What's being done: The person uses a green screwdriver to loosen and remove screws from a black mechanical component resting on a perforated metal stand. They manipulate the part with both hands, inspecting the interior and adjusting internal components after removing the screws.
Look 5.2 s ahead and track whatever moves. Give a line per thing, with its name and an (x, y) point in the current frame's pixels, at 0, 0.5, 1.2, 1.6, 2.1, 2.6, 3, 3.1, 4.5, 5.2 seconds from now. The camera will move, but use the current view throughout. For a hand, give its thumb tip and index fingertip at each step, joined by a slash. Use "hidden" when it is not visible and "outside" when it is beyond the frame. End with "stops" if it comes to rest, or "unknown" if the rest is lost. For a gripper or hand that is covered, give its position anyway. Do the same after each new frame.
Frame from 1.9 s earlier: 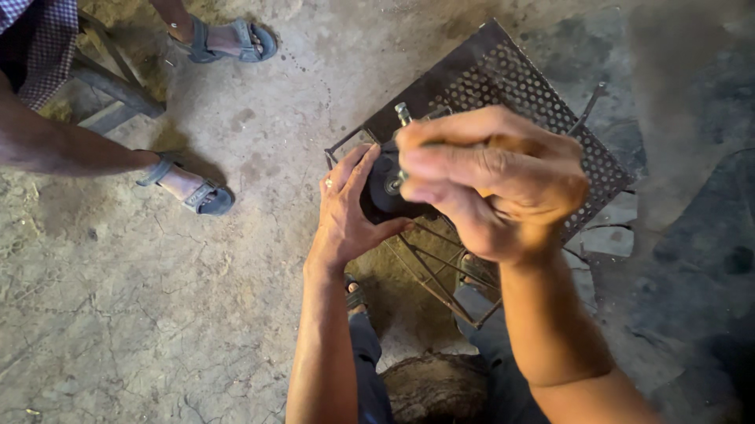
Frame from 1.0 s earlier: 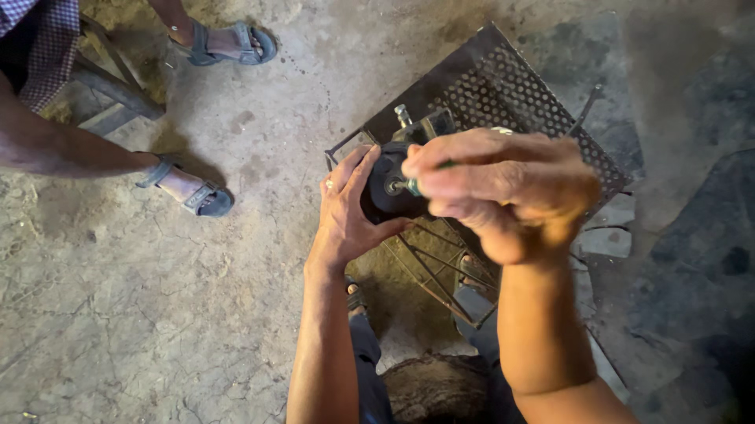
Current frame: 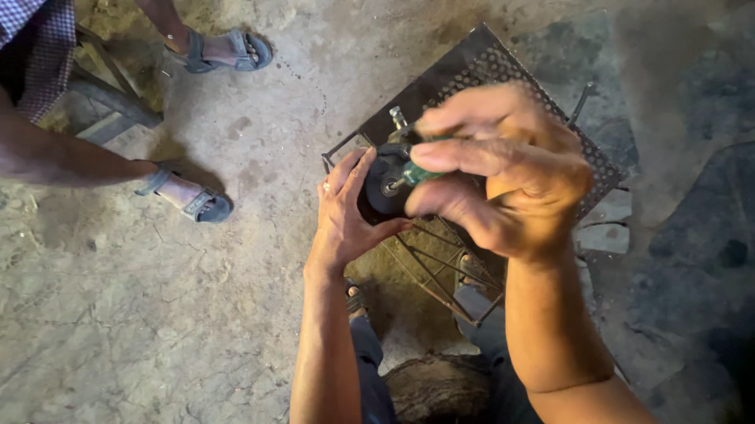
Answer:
green-handled screwdriver: (415, 174) (415, 181) (408, 180) (410, 183) (427, 185) (549, 97) (497, 142) (497, 141) (467, 145) (467, 145)
small dark metal nut: hidden hidden hidden hidden hidden hidden (492, 176) (492, 176) (395, 184) (392, 185)
left hand: (406, 228)/(370, 150) (405, 228)/(370, 150) (407, 224)/(371, 149) (406, 226)/(371, 149) (405, 226)/(371, 150) (402, 211)/(377, 153) (404, 211)/(378, 152) (405, 210)/(378, 151) (396, 210)/(377, 159) (381, 188)/(380, 173)
right hand: (418, 189)/(428, 154) (427, 191)/(441, 170) (412, 190)/(418, 170) (411, 198)/(425, 174) (452, 175)/(457, 163) (577, 125)/(592, 131) (503, 162)/(511, 154) (499, 164)/(505, 154) (398, 194)/(400, 169) (390, 199)/(394, 170)

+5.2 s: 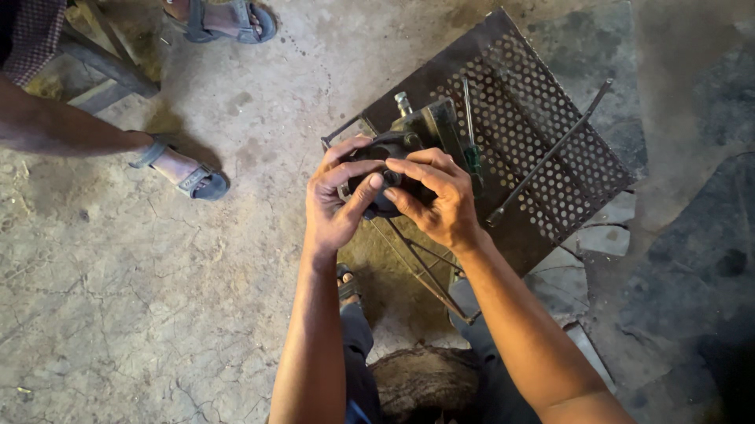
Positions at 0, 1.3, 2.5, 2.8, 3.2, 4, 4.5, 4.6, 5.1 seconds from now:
left hand: (379, 179)/(379, 163) (378, 181)/(379, 166) (382, 186)/(378, 166) (382, 189)/(380, 168) (382, 193)/(381, 166) (386, 185)/(383, 170) (395, 191)/(374, 169) (393, 190)/(379, 176) (389, 191)/(388, 167)
right hand: (388, 191)/(394, 162) (392, 188)/(398, 166) (397, 190)/(399, 160) (389, 190)/(402, 159) (388, 188)/(404, 161) (391, 187)/(404, 165) (412, 191)/(406, 170) (406, 189)/(407, 173) (393, 187)/(408, 166)

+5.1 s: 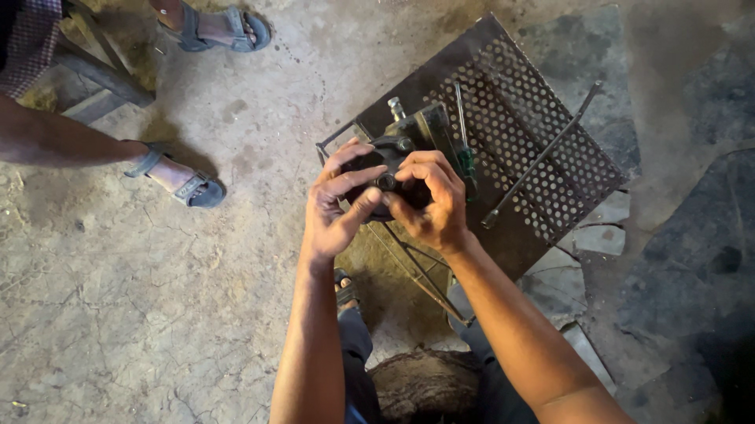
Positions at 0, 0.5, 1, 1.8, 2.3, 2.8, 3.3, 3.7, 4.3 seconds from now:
right hand: (386, 191)/(400, 169) (400, 189)/(400, 173) (400, 191)/(394, 165) (398, 195)/(404, 179) (398, 194)/(399, 168) (396, 194)/(400, 172) (402, 192)/(404, 176) stops

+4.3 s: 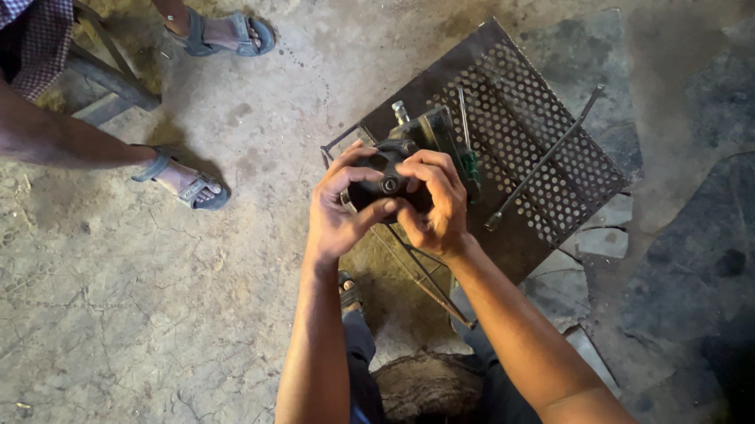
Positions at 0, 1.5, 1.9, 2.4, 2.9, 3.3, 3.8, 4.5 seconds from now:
left hand: (394, 207)/(379, 179) (376, 189)/(374, 179) (397, 201)/(371, 173) (389, 203)/(380, 179) (380, 193)/(375, 177) (391, 197)/(374, 171) (376, 184)/(370, 170) (374, 181)/(373, 172)

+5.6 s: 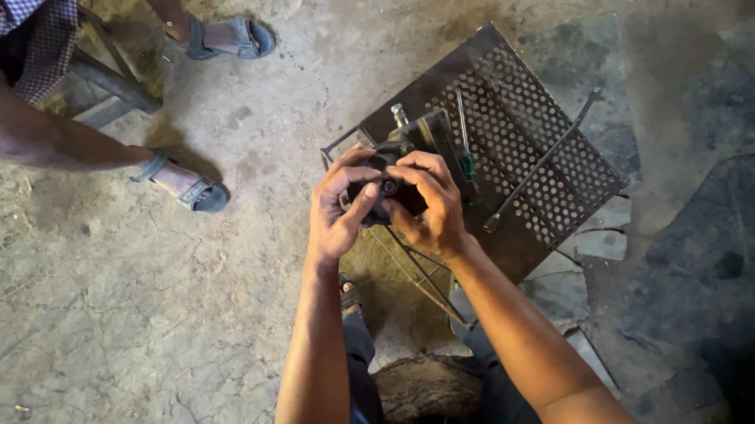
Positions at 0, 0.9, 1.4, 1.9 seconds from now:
right hand: (388, 201)/(393, 169) (384, 194)/(399, 178) (383, 196)/(397, 176) (416, 275)/(416, 278)

